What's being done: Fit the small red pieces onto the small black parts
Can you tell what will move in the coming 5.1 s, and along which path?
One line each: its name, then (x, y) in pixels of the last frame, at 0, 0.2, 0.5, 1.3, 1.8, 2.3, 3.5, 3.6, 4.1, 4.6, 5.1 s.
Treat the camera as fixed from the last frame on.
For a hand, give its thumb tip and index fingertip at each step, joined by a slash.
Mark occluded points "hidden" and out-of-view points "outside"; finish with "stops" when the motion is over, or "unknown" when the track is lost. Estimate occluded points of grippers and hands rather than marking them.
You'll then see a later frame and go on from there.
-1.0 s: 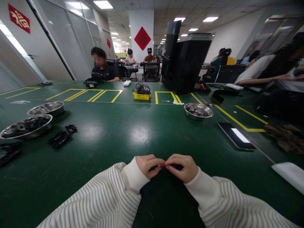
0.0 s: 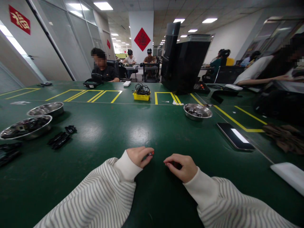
small black and silver switch: (150, 155) (129, 136) (105, 128) hidden hidden hidden hidden (97, 129) (97, 129) (97, 129) (111, 133)
small red cap: (152, 153) (132, 134) (109, 124) hidden hidden hidden hidden hidden (156, 161) (161, 163) (161, 164)
left hand: (149, 155)/(152, 151) (131, 137)/(132, 133) (110, 127)/(109, 125) (110, 128)/(110, 127) (109, 130)/(109, 125) (111, 129)/(110, 127) (111, 129)/(112, 126) (113, 129)/(114, 128) (155, 159)/(159, 158) (159, 167)/(166, 160) (116, 131)/(115, 124)

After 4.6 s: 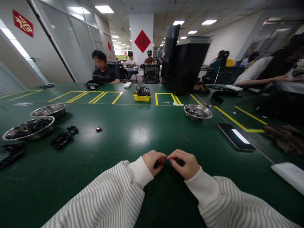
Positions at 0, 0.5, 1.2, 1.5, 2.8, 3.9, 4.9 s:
small black and silver switch: (99, 130) (112, 134) (129, 139) (135, 141) (160, 165) stops
left hand: (160, 168)/(167, 160) (117, 132)/(116, 124) (118, 133)/(118, 131) (134, 142)/(135, 139) (157, 168)/(159, 165) (159, 168)/(160, 165) (161, 168)/(161, 166)
right hand: (172, 160)/(167, 161) (167, 166)/(163, 160) (165, 166)/(163, 164) (166, 166)/(164, 164) (167, 168)/(164, 165) stops

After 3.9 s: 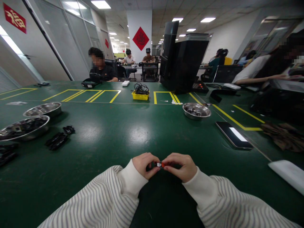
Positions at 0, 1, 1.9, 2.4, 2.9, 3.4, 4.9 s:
small black and silver switch: (159, 165) (159, 166) (159, 166) (158, 164) (158, 165) (119, 132) hidden
small red cap: (162, 165) (163, 165) (164, 165) (163, 164) (162, 164) (124, 128) hidden
left hand: (158, 167)/(159, 164) (160, 168)/(159, 165) (159, 167)/(160, 165) (159, 167)/(159, 163) (159, 167)/(163, 161) (123, 131)/(123, 128) (116, 129)/(116, 126)
right hand: (164, 168)/(162, 165) (167, 168)/(163, 166) (163, 166)/(163, 165) (163, 165)/(163, 164) (162, 164)/(163, 166) (165, 160)/(163, 162) (165, 162)/(162, 163)

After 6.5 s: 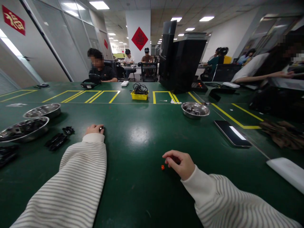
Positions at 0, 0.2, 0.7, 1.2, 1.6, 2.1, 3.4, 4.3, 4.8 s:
small black and silver switch: (101, 129) (111, 136) (156, 166) (155, 166) (156, 166) (158, 167) hidden hidden hidden
small red cap: (162, 167) (162, 167) (162, 167) (163, 165) (162, 166) (162, 167) (143, 144) (109, 128) (158, 165)
left hand: (102, 129)/(103, 128) (112, 130)/(112, 128) (154, 167)/(158, 161) (155, 168)/(155, 166) (157, 168)/(156, 165) (159, 168)/(158, 166) (142, 146)/(143, 144) (111, 128)/(108, 122) (99, 129)/(97, 127)
right hand: (167, 158)/(163, 159) (165, 164)/(161, 160) (163, 171)/(162, 166) (163, 168)/(162, 166) (162, 170)/(161, 167) (162, 171)/(161, 168) (167, 160)/(162, 160) (166, 163)/(162, 163) (166, 164)/(162, 164)

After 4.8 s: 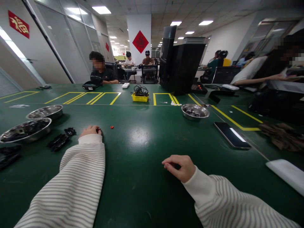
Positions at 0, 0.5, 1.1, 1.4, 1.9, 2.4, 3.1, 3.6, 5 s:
small black and silver switch: hidden hidden (98, 132) (98, 132) (100, 132) (102, 131) (153, 167) (154, 168) (161, 168)
small red cap: (112, 127) (112, 127) (112, 127) (112, 127) (112, 127) (112, 127) (158, 166) (161, 166) (166, 161)
left hand: (100, 130)/(98, 128) (114, 131)/(116, 127) (159, 163)/(161, 161) (163, 171)/(166, 165) (109, 130)/(106, 126) (102, 131)/(101, 130) (148, 166)/(150, 164) (153, 173)/(153, 168) (160, 171)/(160, 167)
right hand: (166, 165)/(162, 165) (166, 165)/(162, 166) (167, 160)/(163, 163) (168, 159)/(164, 161) (167, 160)/(164, 161) (167, 160)/(164, 161) (164, 171)/(158, 164) (164, 169)/(160, 166) (168, 165)/(165, 165)

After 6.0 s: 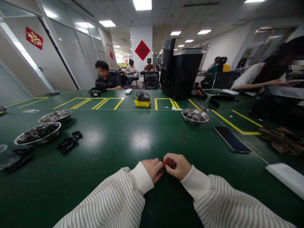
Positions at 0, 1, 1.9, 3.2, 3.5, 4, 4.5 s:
small black and silver switch: (162, 170) (162, 169) (162, 168) (160, 165) stops
left hand: (160, 174)/(160, 169) (161, 171)/(161, 168) (161, 171)/(161, 168) (158, 167)/(159, 165) stops
right hand: (168, 167)/(165, 166) (170, 165)/(169, 165) (166, 162)/(161, 158) (165, 165)/(163, 163) (165, 165)/(162, 163) (164, 167)/(162, 165) (163, 167)/(161, 165)

